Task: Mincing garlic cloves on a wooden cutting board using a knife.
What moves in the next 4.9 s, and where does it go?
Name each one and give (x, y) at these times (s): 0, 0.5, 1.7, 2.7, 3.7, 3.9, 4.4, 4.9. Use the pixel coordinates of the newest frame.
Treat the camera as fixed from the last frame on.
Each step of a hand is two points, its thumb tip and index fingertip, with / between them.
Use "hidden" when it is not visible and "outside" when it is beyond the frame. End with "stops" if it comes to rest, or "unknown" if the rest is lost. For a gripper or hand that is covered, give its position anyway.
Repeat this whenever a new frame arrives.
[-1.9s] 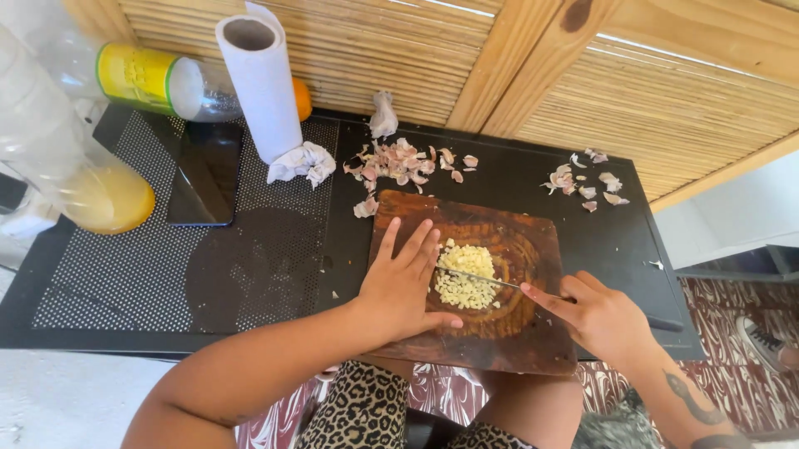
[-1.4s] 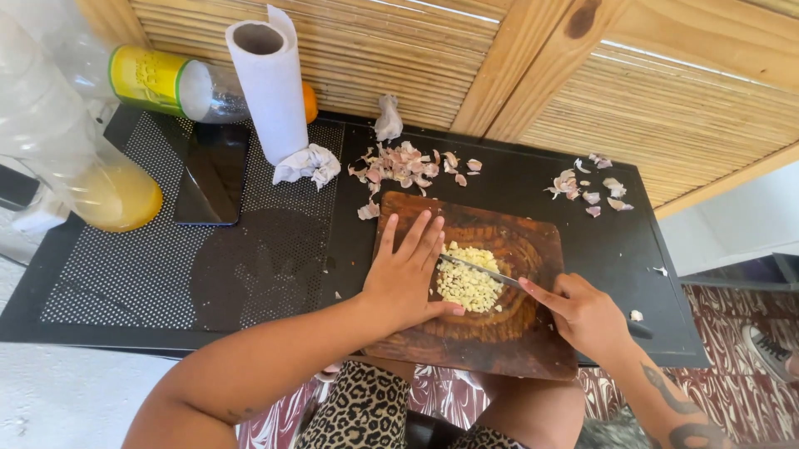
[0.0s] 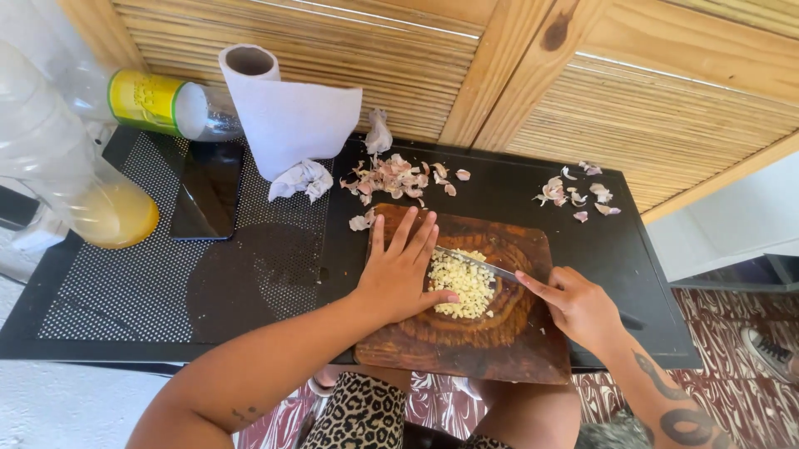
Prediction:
black-handled kitchen knife: (516, 277) (522, 278) (516, 281) (512, 301) (513, 260) (518, 263) (508, 264) (507, 257)
left hand: (461, 301)/(436, 227) (461, 299)/(439, 222) (457, 299)/(432, 228) (455, 315)/(432, 237) (451, 286)/(421, 219) (456, 293)/(431, 217) (452, 297)/(425, 230) (451, 287)/(423, 220)
right hand: (555, 288)/(521, 279) (561, 291)/(527, 280) (558, 295)/(522, 285) (551, 315)/(517, 295) (555, 269)/(517, 261) (556, 278)/(523, 267) (549, 272)/(513, 265) (538, 268)/(511, 259)

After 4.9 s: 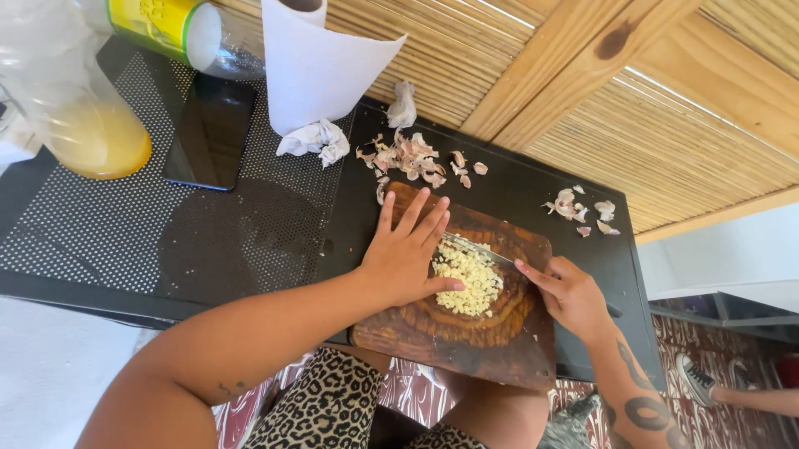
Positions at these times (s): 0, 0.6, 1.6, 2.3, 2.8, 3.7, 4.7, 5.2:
left hand: (465, 289)/(444, 214) (468, 288)/(451, 210) (463, 284)/(444, 211) (464, 277)/(442, 206) (464, 273)/(445, 199) (461, 271)/(439, 203) (468, 287)/(446, 210) (464, 300)/(444, 216)

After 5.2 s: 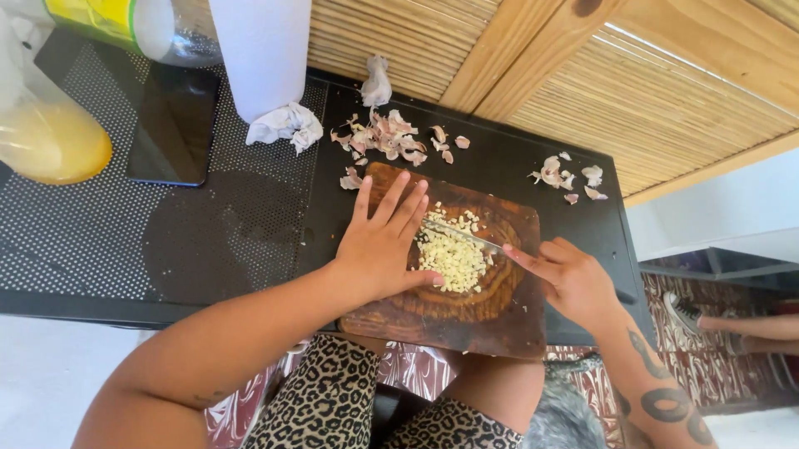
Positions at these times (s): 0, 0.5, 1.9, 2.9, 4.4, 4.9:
black-handled kitchen knife: (504, 249) (505, 255) (513, 239) (504, 304) (483, 341) (493, 340)
left hand: (447, 283)/(422, 199) (448, 293)/(421, 214) (454, 282)/(455, 201) (470, 313)/(508, 237) (469, 372)/(518, 306) (464, 312)/(488, 245)
right hand: (541, 266)/(509, 253) (537, 266)/(507, 255) (544, 251)/(511, 234) (502, 330)/(499, 289) (487, 374)/(453, 333) unknown

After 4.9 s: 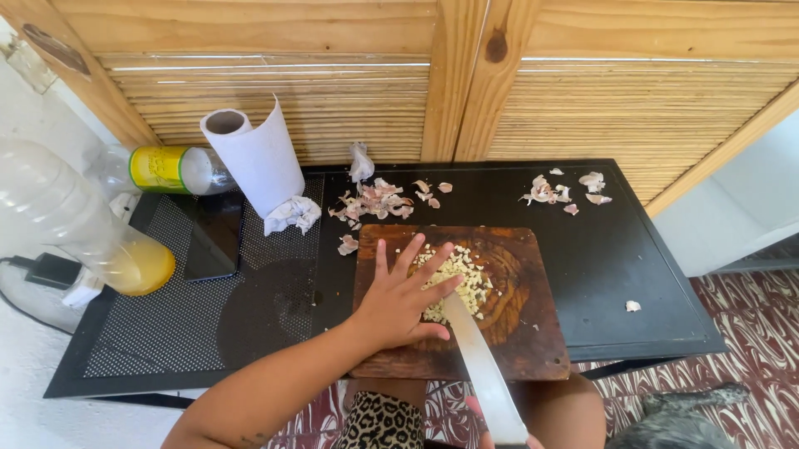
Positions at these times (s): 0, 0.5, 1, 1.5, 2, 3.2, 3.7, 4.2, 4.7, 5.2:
black-handled kitchen knife: (500, 372) (517, 371) (465, 367) (465, 378) (497, 380) (521, 330) stops
left hand: (451, 346)/(462, 279) (378, 247)/(457, 269) (363, 243)/(448, 261) (356, 240)/(444, 258) (350, 245)/(430, 237) (315, 215)/(360, 182) (310, 213)/(352, 181) (305, 213)/(345, 179) stops

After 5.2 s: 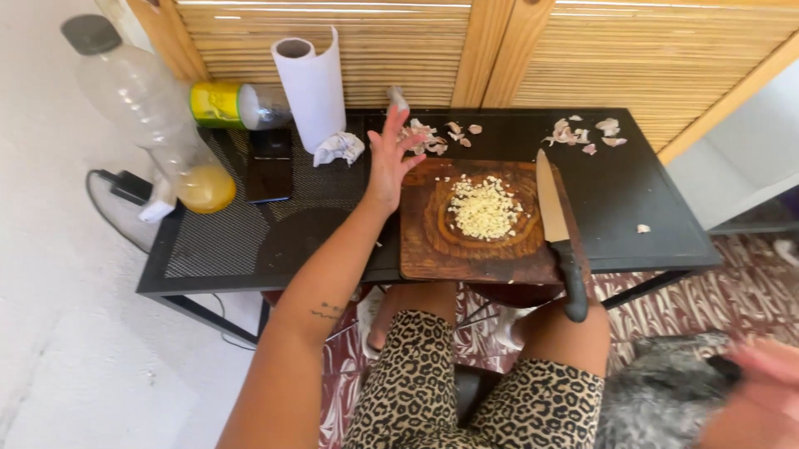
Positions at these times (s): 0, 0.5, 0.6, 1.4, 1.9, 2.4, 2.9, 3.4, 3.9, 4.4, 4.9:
black-handled kitchen knife: (557, 233) (591, 250) (596, 264) (554, 267) (546, 268) (553, 265) (605, 188) (594, 199) (565, 199) (602, 268) (559, 178)
right hand: (608, 318)/(648, 304) (626, 312)/(643, 307) (630, 341)/(647, 322) (540, 334)/(552, 319) (530, 350)/(545, 328) (574, 357)/(576, 329) (688, 217)/(682, 221) (678, 213)/(677, 215) (656, 202)/(656, 204) (698, 321)/(684, 322) (637, 175)/(635, 178)

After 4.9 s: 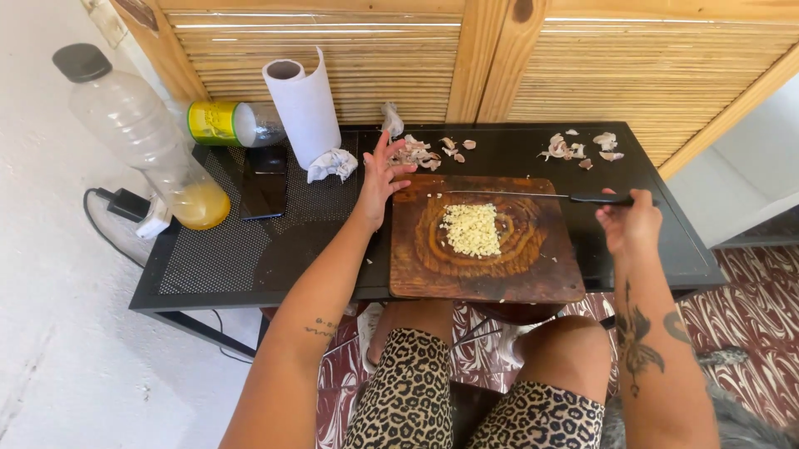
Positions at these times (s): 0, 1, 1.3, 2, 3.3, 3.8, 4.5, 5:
black-handled kitchen knife: (552, 196) (536, 193) (547, 212) (555, 204) (568, 215) (577, 287) (577, 317) (586, 326)
left hand: (365, 155)/(388, 131) (360, 155)/(385, 131) (362, 156)/(386, 132) (361, 155)/(385, 132) (360, 158)/(385, 132) (502, 343)/(532, 259) (516, 272)/(492, 212) (408, 209)/(457, 199)
right hand: (630, 193)/(629, 197) (612, 181)/(614, 186) (622, 202)/(623, 206) (631, 207)/(632, 212) (649, 222)/(648, 230) (666, 370)/(646, 348) (667, 399)/(656, 383) (688, 418)/(672, 399)

